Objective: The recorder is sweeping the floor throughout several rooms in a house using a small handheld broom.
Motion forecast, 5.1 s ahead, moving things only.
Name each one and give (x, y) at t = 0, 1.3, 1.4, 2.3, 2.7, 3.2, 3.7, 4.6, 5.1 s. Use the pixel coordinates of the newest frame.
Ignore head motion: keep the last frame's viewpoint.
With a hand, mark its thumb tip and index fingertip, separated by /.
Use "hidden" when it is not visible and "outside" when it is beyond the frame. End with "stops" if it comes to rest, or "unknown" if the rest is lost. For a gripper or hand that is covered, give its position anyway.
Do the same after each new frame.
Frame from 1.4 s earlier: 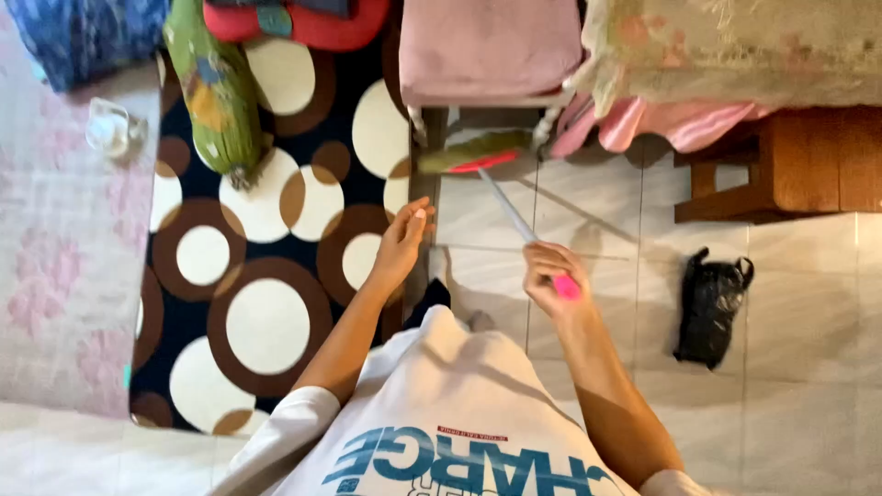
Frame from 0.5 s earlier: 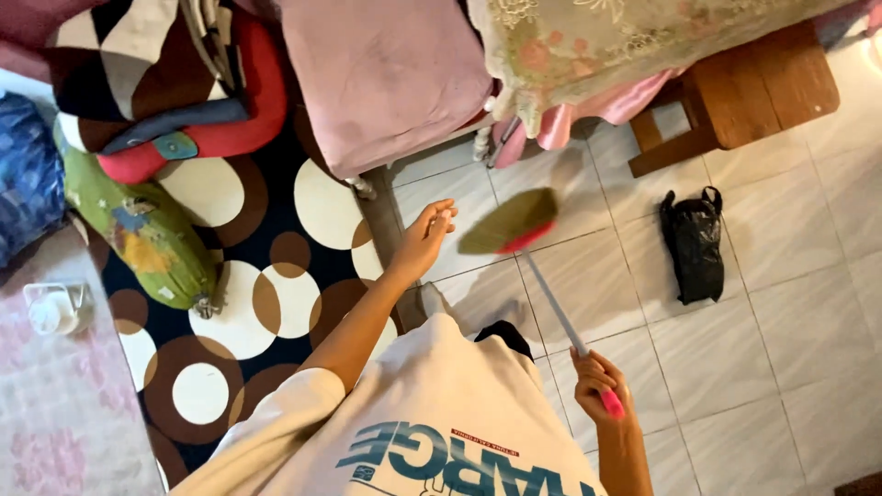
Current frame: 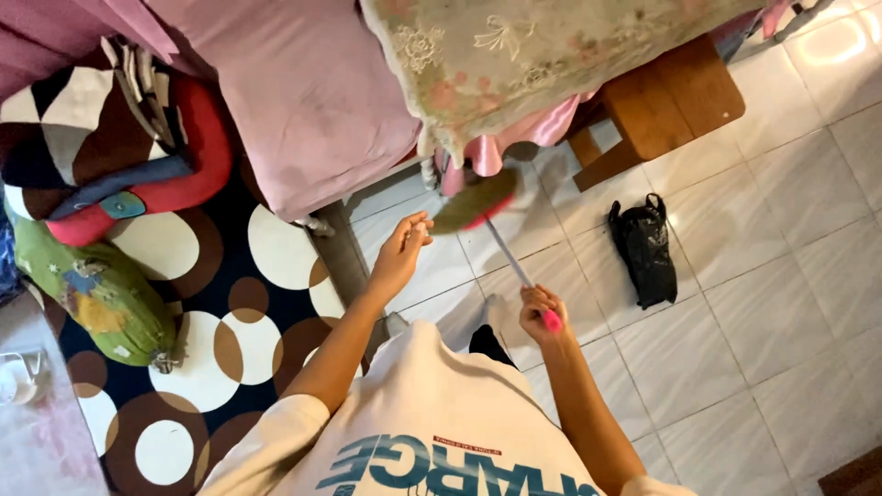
broom with pink head and grey handle: (506, 252) (501, 344) (448, 358) (590, 412) (593, 438) (700, 393) (584, 297) (662, 283) (798, 232)
black plastic bag: (645, 252) (645, 252) (645, 252) (645, 252) (645, 252) (833, 358) (834, 261) (834, 261) outside
left hand: (420, 228)/(426, 216) (407, 314)/(410, 294) (386, 337)/(391, 317) (469, 401)/(468, 374) (528, 426)/(523, 395) (564, 389)/(559, 364) (603, 246)/(603, 235) (673, 170)/(672, 163) (625, 155)/(623, 152)
right hand: (538, 282)/(537, 287) (562, 409)/(557, 418) (510, 401)/(510, 410) (615, 470)/(631, 483) (668, 467)/(656, 470) (686, 458)/(700, 470) (628, 334)/(629, 337) (730, 339)/(715, 330) (728, 286)/(743, 299)

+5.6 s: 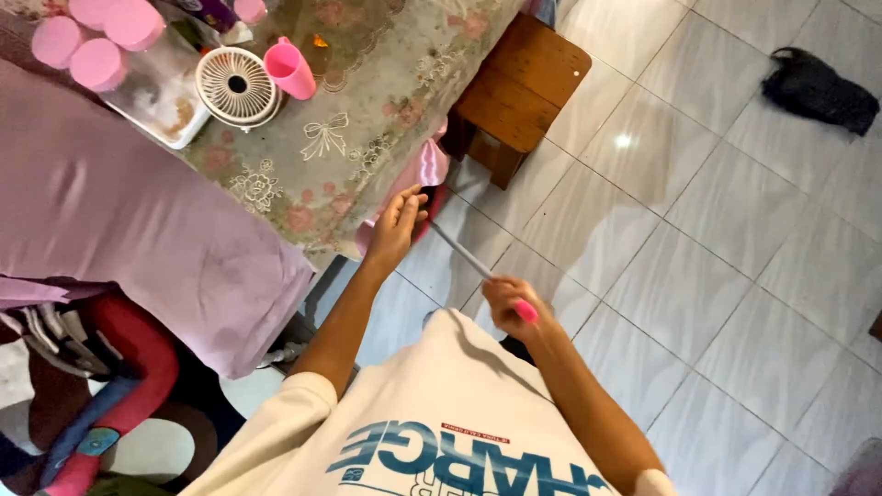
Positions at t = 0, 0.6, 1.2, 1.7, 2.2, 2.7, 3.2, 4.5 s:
broom with pink head and grey handle: (460, 249) (597, 275) (600, 292) (697, 282) (646, 452) (706, 275) outside outside
left hand: (411, 199)/(420, 188) (432, 222)/(439, 211) (556, 203)/(560, 193) (632, 170)/(636, 169) (690, 191)/(689, 198) (725, 197)/(720, 204) (802, 349)/(787, 347) outside
right hand: (495, 275)/(507, 284) (623, 307)/(615, 309) (646, 337)/(631, 335) (665, 364)/(655, 355) (598, 392)/(593, 394) (664, 325)/(659, 328) outside (738, 453)/(732, 454)

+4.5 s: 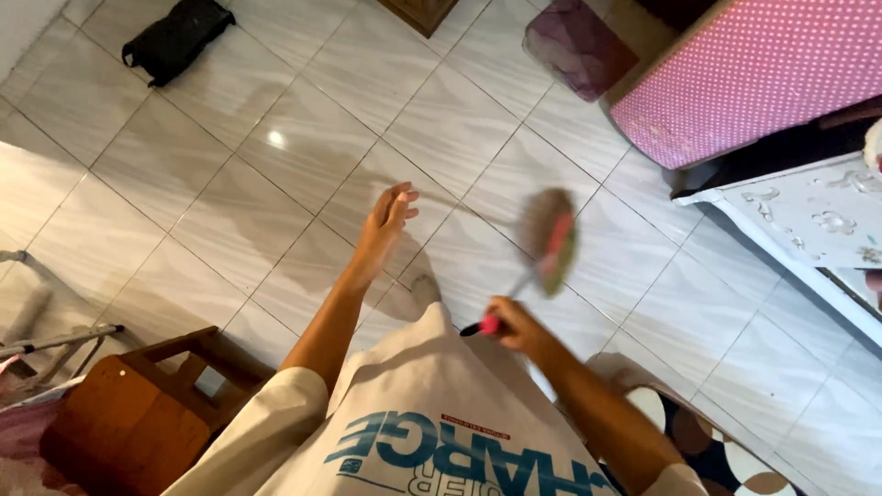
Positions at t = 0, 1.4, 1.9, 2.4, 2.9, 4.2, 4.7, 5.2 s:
broom with pink head and grey handle: (528, 277) (413, 86) (493, 15) (253, 11) outside outside outside outside
left hand: (402, 195)/(409, 184) (349, 115)/(354, 112) (254, 26)/(262, 29) (189, 13)/(199, 17) outside outside outside outside
right hand: (488, 305)/(487, 314) (481, 89)/(469, 95) (478, 71)/(475, 66) (307, 9)/(320, 5) outside outside outside outside

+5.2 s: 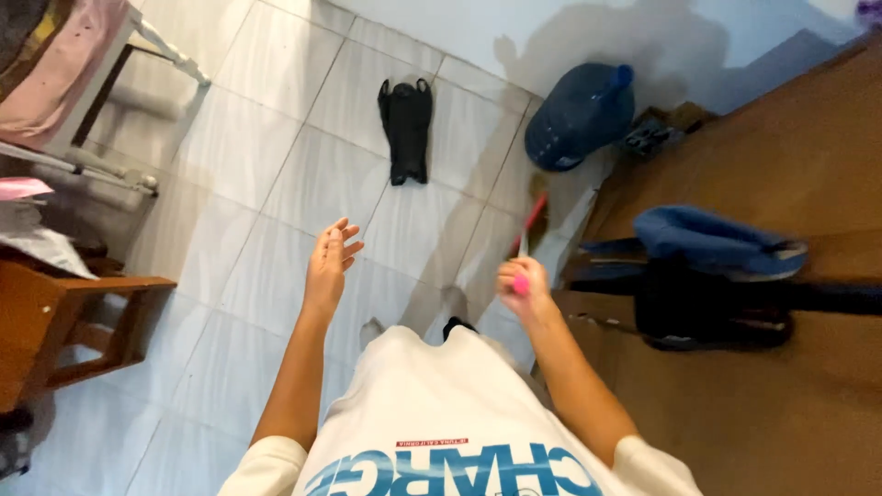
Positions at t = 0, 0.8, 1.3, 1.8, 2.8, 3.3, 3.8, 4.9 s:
broom with pink head and grey handle: (525, 240) (639, 176) (639, 191) (593, 223) (565, 255) (520, 238) (483, 234) (420, 184)
black plastic bag: (407, 130) (407, 130) (407, 130) (407, 130) (407, 130) (407, 130) (407, 130) (360, 131)
left hand: (334, 232)/(345, 220) (413, 202)/(416, 194) (429, 193)/(433, 185) (414, 165)/(423, 161) (392, 171)/(403, 167) (378, 156)/(392, 151) (341, 147)/(355, 143) (300, 347)/(301, 326)
right hand: (515, 259)/(524, 268) (625, 204)/(618, 211) (635, 219)/(631, 228) (580, 264)/(574, 274) (544, 309)/(534, 318) (526, 274)/(528, 288) (456, 241)/(458, 254) (452, 193)/(467, 193)

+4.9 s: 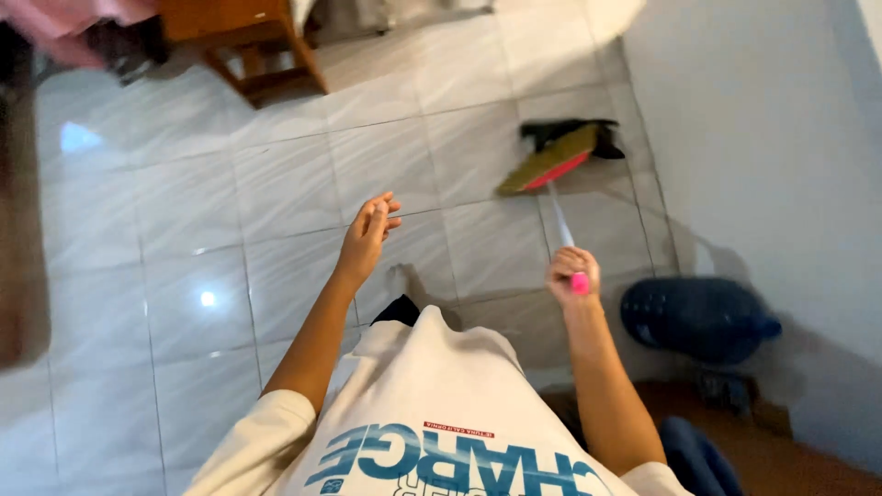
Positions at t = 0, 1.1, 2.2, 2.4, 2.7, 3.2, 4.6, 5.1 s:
broom with pink head and grey handle: (560, 214) (463, 229) (334, 231) (332, 189) (174, 173) (154, 146) (244, 115) (212, 99)
black plastic bag: (571, 136) (581, 9) stops
left hand: (379, 204)/(390, 195) (226, 293)/(244, 276) (5, 284)/(46, 270) (2, 276)/(45, 262) outside/(17, 246) outside outside/(42, 89) outside/(142, 8)
right hand: (571, 244)/(580, 257) (505, 246)/(508, 245) (382, 237)/(373, 241) (347, 224)/(343, 234) (219, 209)/(226, 209) (199, 132)/(201, 132) (252, 158)/(237, 161) (258, 117)/(267, 120)

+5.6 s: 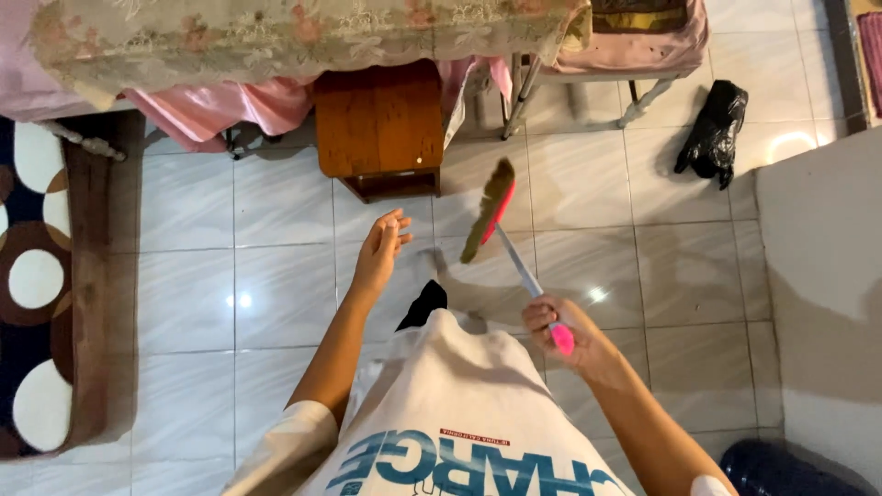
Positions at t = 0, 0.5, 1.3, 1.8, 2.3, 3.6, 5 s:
broom with pink head and grey handle: (514, 256) (502, 79) (576, 172) (604, 68) (669, 166) (507, 283) (576, 385)
left hand: (391, 221)/(401, 211) (393, 99)/(402, 102) (466, 64)/(475, 71) (501, 65)/(502, 71) (557, 78)/(555, 79) (415, 217)/(423, 204) (539, 326)/(538, 304)
right hand: (532, 302)/(549, 309) (507, 95)/(504, 101) (593, 218)/(589, 222) (621, 91)/(619, 90) (661, 204)/(669, 210) (561, 307)/(575, 315) (635, 414)/(627, 420)

